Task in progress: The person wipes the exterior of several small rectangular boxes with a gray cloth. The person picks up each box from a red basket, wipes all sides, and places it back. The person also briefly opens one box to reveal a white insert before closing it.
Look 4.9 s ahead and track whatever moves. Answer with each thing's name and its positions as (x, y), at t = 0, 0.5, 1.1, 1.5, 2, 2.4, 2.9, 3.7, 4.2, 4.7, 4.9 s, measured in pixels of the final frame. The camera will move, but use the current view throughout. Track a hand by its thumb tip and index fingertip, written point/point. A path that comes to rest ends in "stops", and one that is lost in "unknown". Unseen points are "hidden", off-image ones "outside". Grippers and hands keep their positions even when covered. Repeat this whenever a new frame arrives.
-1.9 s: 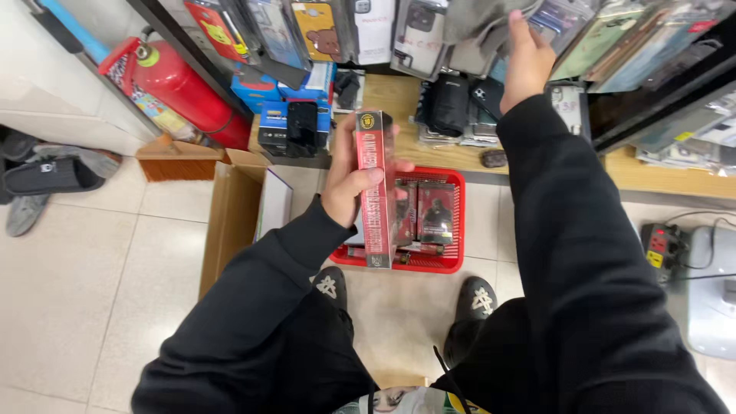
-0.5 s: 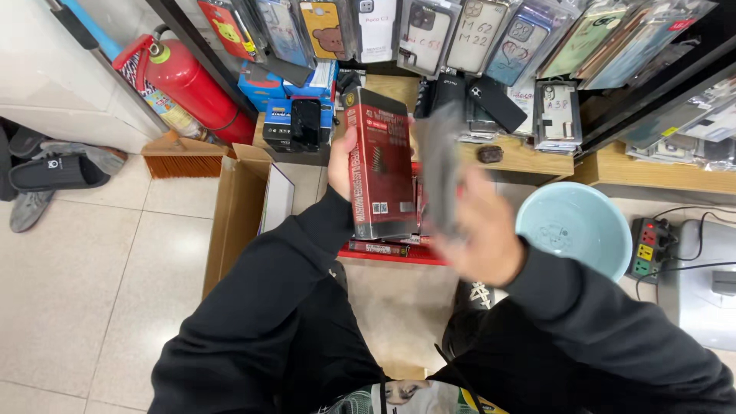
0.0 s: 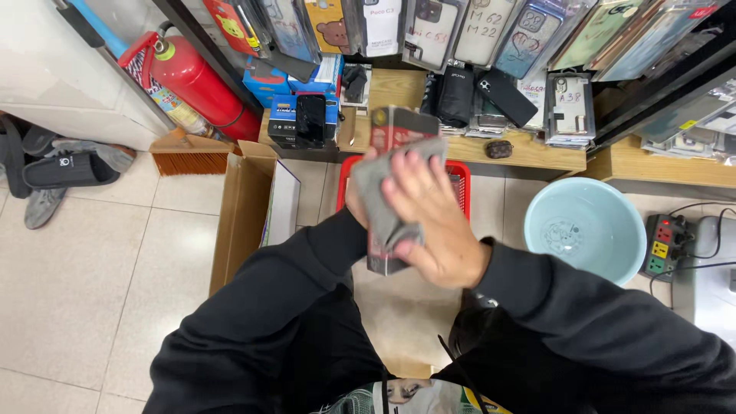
gray cloth: (391, 190) (450, 181) (438, 143) (473, 169) (461, 184) (477, 163) (399, 198) (439, 162) (411, 186) (467, 167) (442, 196)
red gorilla-print box: (397, 190) (384, 158) (423, 218) (427, 207) (421, 203) (420, 186) (384, 160) (385, 179) (399, 231) (417, 185) (382, 158)
left hand: (369, 169)/(404, 152) (345, 121)/(381, 110) (424, 181)/(428, 127) (439, 212)/(429, 157) (437, 232)/(432, 164) (411, 190)/(416, 117) (343, 120)/(378, 114) (361, 117)/(371, 121) (394, 150)/(410, 143) (396, 135)/(389, 117) (357, 123)/(361, 112)
right hand: (398, 248)/(384, 179) (477, 183)/(430, 146) (449, 176)/(446, 110) (497, 230)/(454, 180) (491, 236)/(440, 197) (520, 143)/(504, 143) (394, 247)/(369, 198) (455, 244)/(410, 195) (419, 241)/(389, 205) (490, 126)/(480, 137) (475, 148)/(466, 164)

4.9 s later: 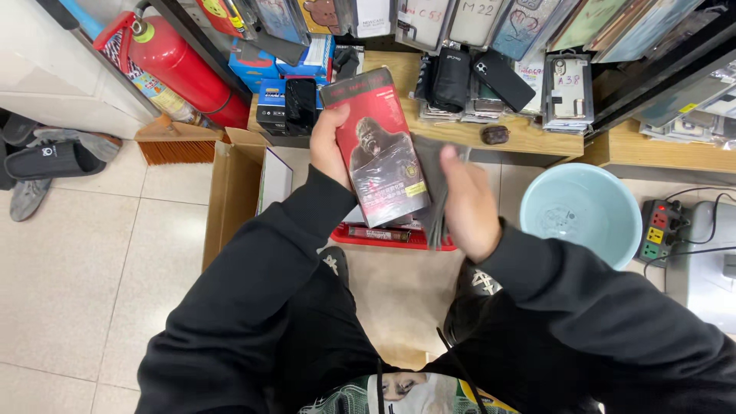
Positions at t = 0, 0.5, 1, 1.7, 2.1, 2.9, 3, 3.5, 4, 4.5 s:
gray cloth: (437, 186) (390, 198) (448, 139) (401, 182) (438, 142) (396, 154) (394, 165) (387, 172) (453, 155) (497, 162)
red gorilla-print box: (375, 147) (360, 139) (415, 213) (391, 229) (415, 219) (342, 120) (330, 122) (326, 132) (297, 131) (199, 160)
left hand: (348, 110)/(352, 98) (302, 90)/(353, 78) (411, 142)/(433, 137) (386, 135)/(404, 133) (437, 167)/(438, 140) (316, 99)/(342, 109) (293, 93)/(325, 102) (288, 100)/(334, 102) (242, 90)/(272, 56) (226, 147)/(177, 127)
right hand: (471, 136)/(462, 152) (380, 265)/(351, 221) (466, 128)/(430, 108) (407, 244)/(376, 208) (449, 146)/(433, 133) (398, 230)/(389, 180) (398, 231)/(388, 189) (409, 234)/(374, 209) (465, 125)/(477, 155) (540, 160)/(521, 123)

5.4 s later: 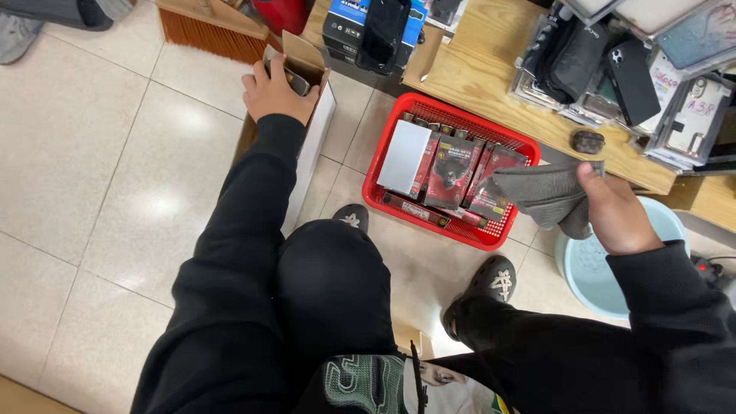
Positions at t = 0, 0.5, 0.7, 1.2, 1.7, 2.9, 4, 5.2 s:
gray cloth: (550, 195) (545, 198) (543, 199) (552, 202) (567, 196) (628, 184) (653, 183) outside
red gorilla-print box: (292, 78) (305, 75) (305, 86) (303, 80) (301, 80) (311, 80) stops
red gorilla-print box: (492, 184) (492, 184) (492, 184) (492, 184) (492, 184) (492, 184) (492, 180) (671, 129)
left hand: (318, 87)/(281, 59) (321, 89)/(300, 66) (309, 104)/(305, 82) (308, 82)/(304, 103) (306, 82)/(294, 100) (639, 148)/(631, 134) (495, 202)/(471, 178) (611, 195)/(645, 119)
right hand: (586, 164)/(571, 169) (579, 168)/(581, 207) (578, 168)/(586, 207) (590, 172)/(585, 209) (618, 218)/(617, 164) (705, 177)/(660, 142) (710, 174)/(682, 157) outside/(688, 122)

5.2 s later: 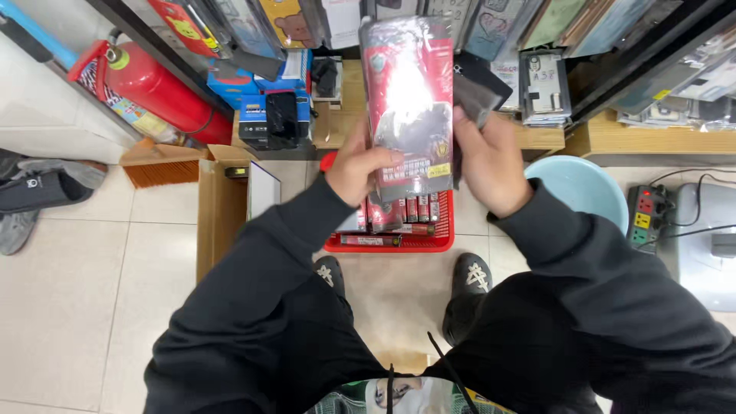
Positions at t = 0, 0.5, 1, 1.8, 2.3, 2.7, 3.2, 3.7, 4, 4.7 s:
gray cloth: (474, 106) (424, 127) (395, 191) (395, 194) (422, 177) (430, 167) (397, 192) (403, 187) (395, 173) (380, 165)
red gorilla-print box: (408, 109) (365, 112) (383, 125) (387, 121) (328, 116) (422, 103) (390, 115) (400, 115) (398, 110) (375, 105)
left hand: (407, 162)/(407, 109) (333, 104)/(370, 86) (344, 111)/(392, 104) (345, 130)/(391, 116) (333, 179)/(330, 136) (397, 106)/(431, 109) (361, 110)/(418, 103) (374, 92)/(420, 115) (380, 124)/(414, 116) (347, 113)/(410, 117)
right hand: (451, 96)/(432, 100) (416, 184)/(412, 135) (376, 246)/(371, 175) (376, 251)/(357, 192) (398, 242)/(361, 187) (412, 225)/(391, 173) (387, 244)/(373, 189) (378, 244)/(362, 189) (379, 220)/(364, 154) (395, 195)/(411, 94)

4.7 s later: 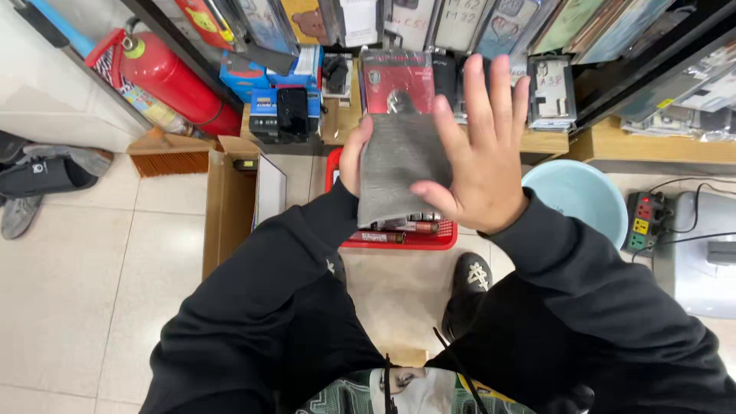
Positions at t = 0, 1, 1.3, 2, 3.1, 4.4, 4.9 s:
gray cloth: (403, 167) (449, 103) (484, 107) (397, 186) (402, 170) (474, 157) (465, 166)
red gorilla-print box: (399, 109) (421, 149) (408, 125) (379, 103) (401, 113) (427, 185) (415, 171)
left hand: (370, 116)/(430, 122) (411, 140)/(435, 120) (383, 112)/(413, 109) (344, 95)/(380, 87) (368, 118)/(415, 115) (422, 191)/(439, 154) (420, 181)/(430, 144)
right hand: (415, 196)/(437, 101) (427, 150)/(453, 80) (524, 72)/(505, 67) (377, 233)/(367, 173) (388, 224)/(381, 159) (502, 212)/(448, 146) (494, 195)/(439, 153)

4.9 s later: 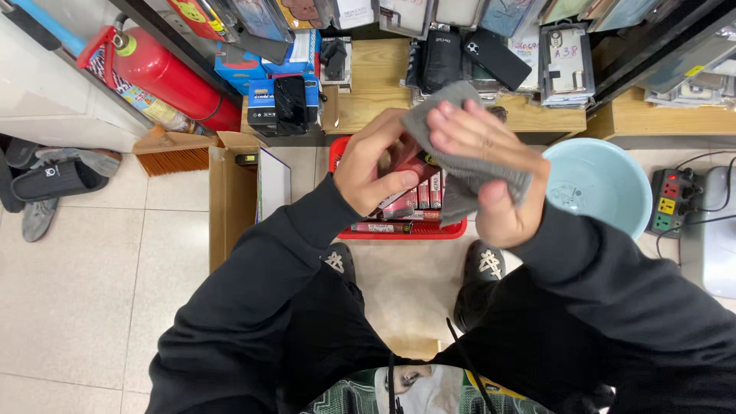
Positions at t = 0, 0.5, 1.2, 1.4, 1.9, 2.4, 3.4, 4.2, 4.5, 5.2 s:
gray cloth: (462, 155) (511, 117) (489, 120) (485, 127) (399, 157) (486, 106) (480, 125) (473, 123) (398, 196) (470, 129)
red gorilla-print box: (412, 161) (427, 144) (433, 162) (404, 148) (390, 106) (415, 139) (395, 130) (395, 140) (357, 106) (391, 134)
left hand: (416, 173)/(427, 130) (420, 199)/(430, 103) (413, 207)/(435, 119) (376, 155)/(408, 100) (351, 113)/(406, 101) (386, 124)/(402, 115) (368, 102)/(360, 61) (369, 107)/(366, 68) (326, 91)/(313, 65) (369, 105)/(345, 61)
right hand: (494, 187)/(435, 141) (556, 79)/(549, 66) (500, 124)/(465, 82) (536, 81)/(466, 80) (381, 216)/(367, 151) (531, 68)/(487, 57) (509, 139)/(479, 86) (509, 108)/(472, 70) (412, 235)/(389, 176) (495, 130)/(463, 89)

